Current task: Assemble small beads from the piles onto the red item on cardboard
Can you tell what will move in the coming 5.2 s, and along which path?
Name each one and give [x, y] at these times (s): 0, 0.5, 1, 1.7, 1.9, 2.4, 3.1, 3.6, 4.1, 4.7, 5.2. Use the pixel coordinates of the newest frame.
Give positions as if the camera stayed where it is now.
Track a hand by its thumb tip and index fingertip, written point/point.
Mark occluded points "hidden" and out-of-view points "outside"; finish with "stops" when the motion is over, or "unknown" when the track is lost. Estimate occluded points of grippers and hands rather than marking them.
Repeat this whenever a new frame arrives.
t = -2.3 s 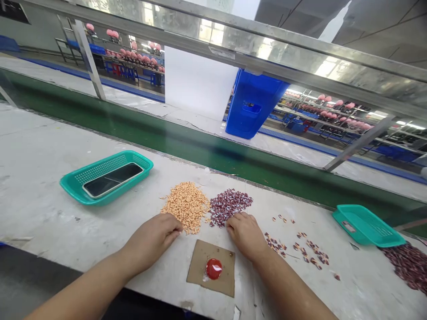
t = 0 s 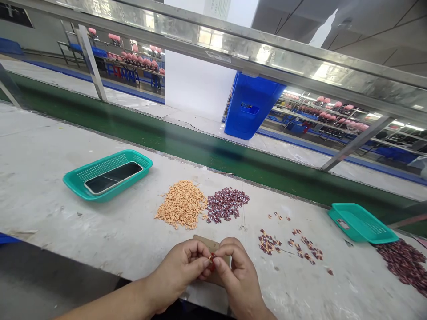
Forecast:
small purple bead: hidden hidden hidden hidden hidden hidden [222, 242] [220, 248] [218, 255] [211, 256] [208, 256]
left hand: [217, 260]/[209, 263] [215, 259]/[208, 261] [208, 267]/[207, 272] [181, 218]/[184, 219] [172, 216]/[174, 218] [176, 225]/[175, 235] [175, 224]/[175, 235] [203, 252]/[200, 256] [208, 255]/[200, 256] [209, 257]/[204, 262] [209, 257]/[204, 263]
right hand: [215, 257]/[216, 263] [214, 260]/[214, 266] [211, 265]/[213, 273] [245, 234]/[240, 236] [223, 221]/[220, 223] [228, 223]/[223, 226] [228, 243]/[222, 245] [211, 248]/[211, 251] [217, 254]/[219, 261] [217, 256]/[214, 262] [214, 258]/[211, 264]

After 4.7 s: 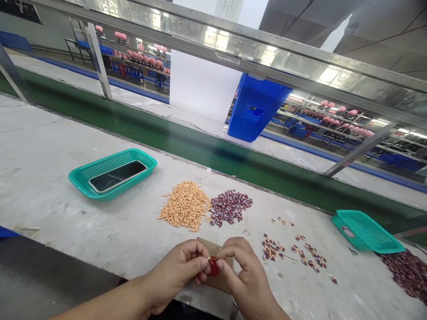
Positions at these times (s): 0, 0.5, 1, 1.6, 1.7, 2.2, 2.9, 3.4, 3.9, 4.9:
small orange bead: hidden hidden hidden hidden hidden hidden hidden hidden [203, 251] [214, 267]
small purple bead: hidden hidden hidden hidden hidden hidden [218, 237] [220, 250] [222, 267] [217, 264]
left hand: [214, 261]/[208, 266] [215, 261]/[209, 267] [214, 267]/[206, 271] [186, 220]/[188, 220] [183, 216]/[185, 218] [189, 226]/[188, 235] [187, 230]/[189, 238] [207, 268]/[212, 279] [205, 253]/[203, 256] [219, 270]/[212, 276]
right hand: [222, 260]/[219, 266] [218, 262]/[216, 268] [212, 266]/[213, 273] [265, 247]/[259, 245] [247, 240]/[240, 240] [227, 229]/[222, 231] [222, 238]/[220, 242] [204, 282]/[211, 284] [223, 270]/[225, 275] [219, 266]/[221, 274]

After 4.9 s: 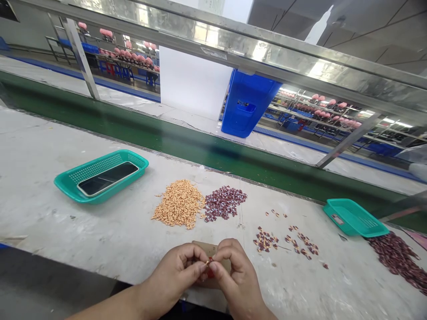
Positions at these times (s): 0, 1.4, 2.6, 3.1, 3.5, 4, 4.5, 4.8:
cardboard square with red glue cap: [207, 251] [209, 265] [207, 258] stops
left hand: [212, 265]/[207, 271] [185, 284]/[204, 244] [185, 226]/[185, 235] unknown
right hand: [213, 262]/[215, 269] [258, 248]/[253, 250] [234, 221]/[229, 226] [228, 221]/[224, 222] [226, 234]/[223, 235] [204, 272]/[203, 271] [193, 309]/[192, 312] [219, 273]/[218, 275]

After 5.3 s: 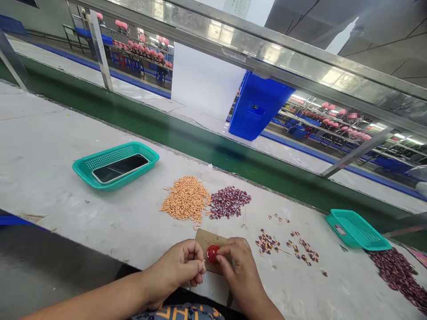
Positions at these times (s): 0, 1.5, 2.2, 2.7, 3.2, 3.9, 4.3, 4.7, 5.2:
small orange bead: [204, 263] [209, 272] hidden hidden hidden hidden hidden hidden hidden
small purple bead: [216, 255] [210, 271] hidden hidden hidden hidden hidden hidden hidden
small orange bead: hidden hidden hidden hidden hidden [209, 270] [208, 258] stops
left hand: [206, 270]/[201, 265] [212, 277]/[205, 280] [189, 218]/[190, 222] [195, 226]/[194, 233] [203, 242]/[208, 248] [210, 276]/[208, 275] [209, 267]/[203, 262] [216, 265]/[206, 263] [216, 260]/[206, 261]
right hand: [219, 257]/[217, 260] [212, 271]/[213, 278] [248, 228]/[243, 228] [230, 217]/[228, 221] [211, 245]/[215, 250] [214, 274]/[215, 279] [223, 256]/[219, 258] [216, 257]/[218, 263] [213, 259]/[215, 265]

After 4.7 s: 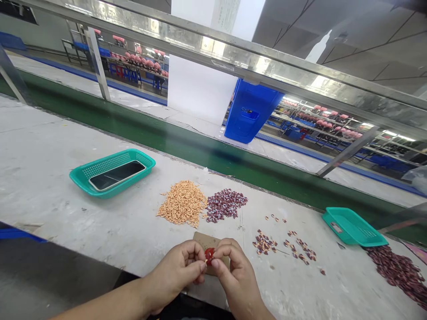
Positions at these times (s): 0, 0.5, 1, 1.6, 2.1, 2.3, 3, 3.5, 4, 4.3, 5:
small orange bead: hidden hidden hidden hidden hidden hidden hidden [208, 242] [201, 242] [199, 245] [202, 253]
small purple bead: hidden hidden hidden hidden hidden hidden hidden hidden [217, 249] [213, 253] [207, 251]
left hand: [212, 266]/[202, 265] [212, 261]/[202, 264] [209, 264]/[203, 268] [187, 227]/[192, 226] [193, 226]/[194, 233] [195, 225]/[196, 234] [206, 229]/[205, 237] [212, 242]/[213, 246] [205, 238]/[202, 246] [203, 246]/[200, 248] [207, 255]/[207, 257]
right hand: [213, 259]/[214, 265] [210, 261]/[211, 267] [211, 262]/[212, 269] [259, 241]/[254, 243] [217, 221]/[215, 223] [217, 219]/[215, 222] [211, 238]/[206, 241] [211, 244]/[213, 246] [223, 251]/[216, 255] [220, 254]/[212, 258] [213, 252]/[207, 256]

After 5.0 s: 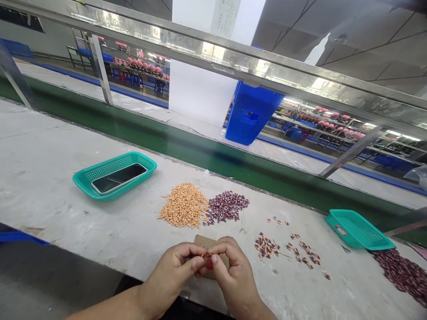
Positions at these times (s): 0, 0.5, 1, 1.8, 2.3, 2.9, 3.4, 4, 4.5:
left hand: [208, 259]/[209, 261] [207, 258]/[205, 261] [205, 258]/[203, 259] [208, 263]/[203, 264] [210, 261]/[202, 263] [195, 232]/[197, 228] [176, 212]/[178, 214] [181, 223]/[181, 233] [195, 235]/[199, 240]
right hand: [214, 256]/[209, 259] [213, 257]/[207, 260] [212, 257]/[205, 261] [213, 259]/[209, 263] [214, 259]/[209, 262] [256, 249]/[252, 252] [222, 221]/[222, 225] [222, 225]/[218, 228] [212, 241]/[215, 242]

